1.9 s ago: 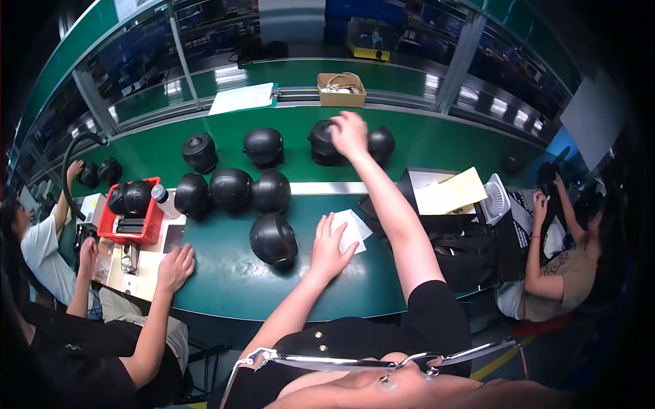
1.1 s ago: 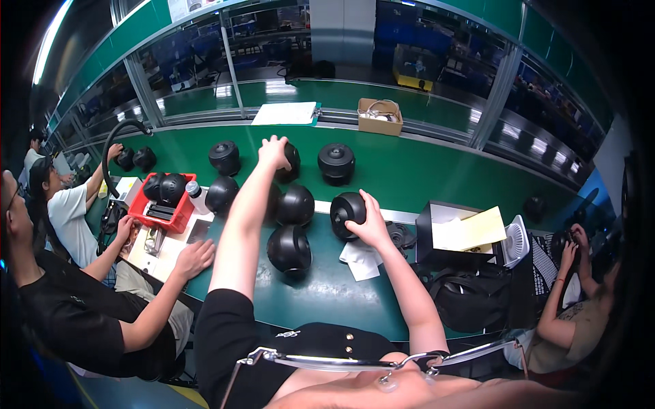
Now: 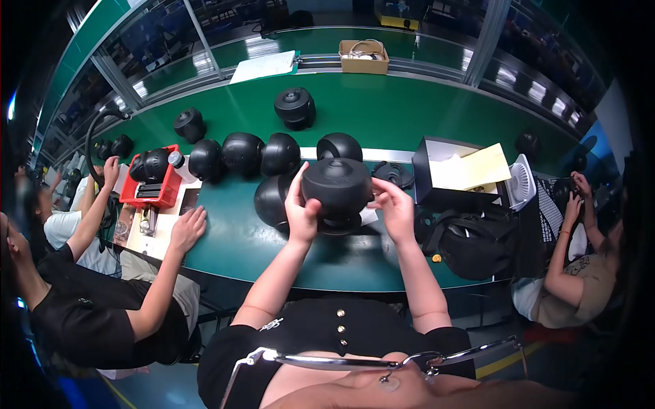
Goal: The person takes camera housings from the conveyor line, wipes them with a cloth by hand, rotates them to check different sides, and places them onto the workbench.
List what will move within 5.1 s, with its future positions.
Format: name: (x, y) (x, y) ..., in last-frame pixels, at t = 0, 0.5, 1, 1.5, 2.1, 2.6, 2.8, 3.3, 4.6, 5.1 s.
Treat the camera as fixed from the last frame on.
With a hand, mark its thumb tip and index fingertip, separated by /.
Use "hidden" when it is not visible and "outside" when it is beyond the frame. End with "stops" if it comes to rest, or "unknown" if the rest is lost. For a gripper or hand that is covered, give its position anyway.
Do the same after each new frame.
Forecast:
black round camera housing: (337, 191) (329, 194) (356, 213) (364, 230) (365, 221) (353, 216) (345, 215) (337, 226) (335, 224) (347, 231)
white wiping cloth: (367, 216) (367, 216) (367, 216) (367, 216) (367, 216) (367, 216) (367, 216) (367, 216) (351, 225) (329, 256)
left hand: (321, 206)/(308, 164) (298, 190)/(311, 170) (320, 197)/(343, 195) (348, 204)/(354, 206) (344, 216)/(358, 216) (347, 238)/(319, 190) (342, 244)/(317, 201) (334, 250)/(317, 203) (332, 264)/(307, 190) (266, 201)/(309, 172)
right hand: (376, 192)/(371, 183) (435, 215)/(442, 209) (370, 234)/(386, 188) (373, 251)/(381, 203) (408, 204)/(385, 197) (384, 212)/(374, 200) (383, 206)/(375, 198) (368, 205)/(368, 190) (355, 242)/(356, 221) (339, 262)/(332, 257)

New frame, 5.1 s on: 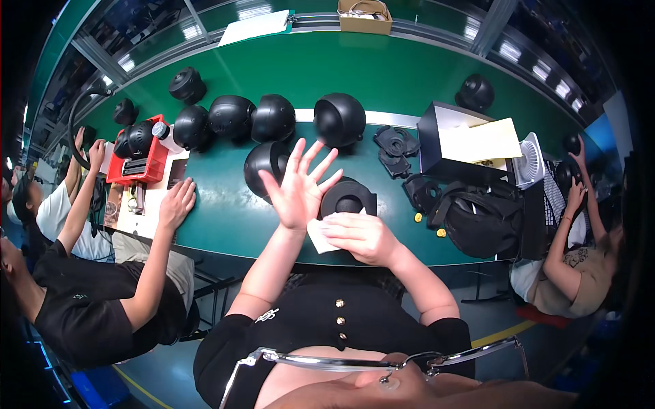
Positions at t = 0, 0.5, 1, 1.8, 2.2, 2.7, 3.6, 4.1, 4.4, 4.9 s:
black round camera housing: (348, 207) (333, 189) (379, 117) (339, 73) stops
black round camera housing: (475, 93) (475, 93) (475, 93) (444, 84) (391, 119) (351, 185) (364, 191) (363, 202) (361, 202) (355, 201)
white wiping cloth: (327, 233) (384, 201) (400, 198) stops
left hand: (255, 174)/(303, 137) (327, 181)/(326, 182) (323, 134)/(307, 121) (331, 133)/(318, 119) (339, 144)/(333, 123) (317, 181)/(338, 165) (316, 180)/(360, 192) (362, 241)/(355, 191) (360, 244)/(355, 196) (359, 216)/(340, 187)
right hand: (339, 239)/(330, 234) (389, 222)/(381, 214) (407, 108)/(415, 82) (441, 71)/(466, 67) (408, 124)/(417, 79) (398, 177)/(389, 165) (385, 207)/(396, 165) (386, 207)/(375, 180) (385, 212)/(374, 181) (374, 219)/(374, 180)

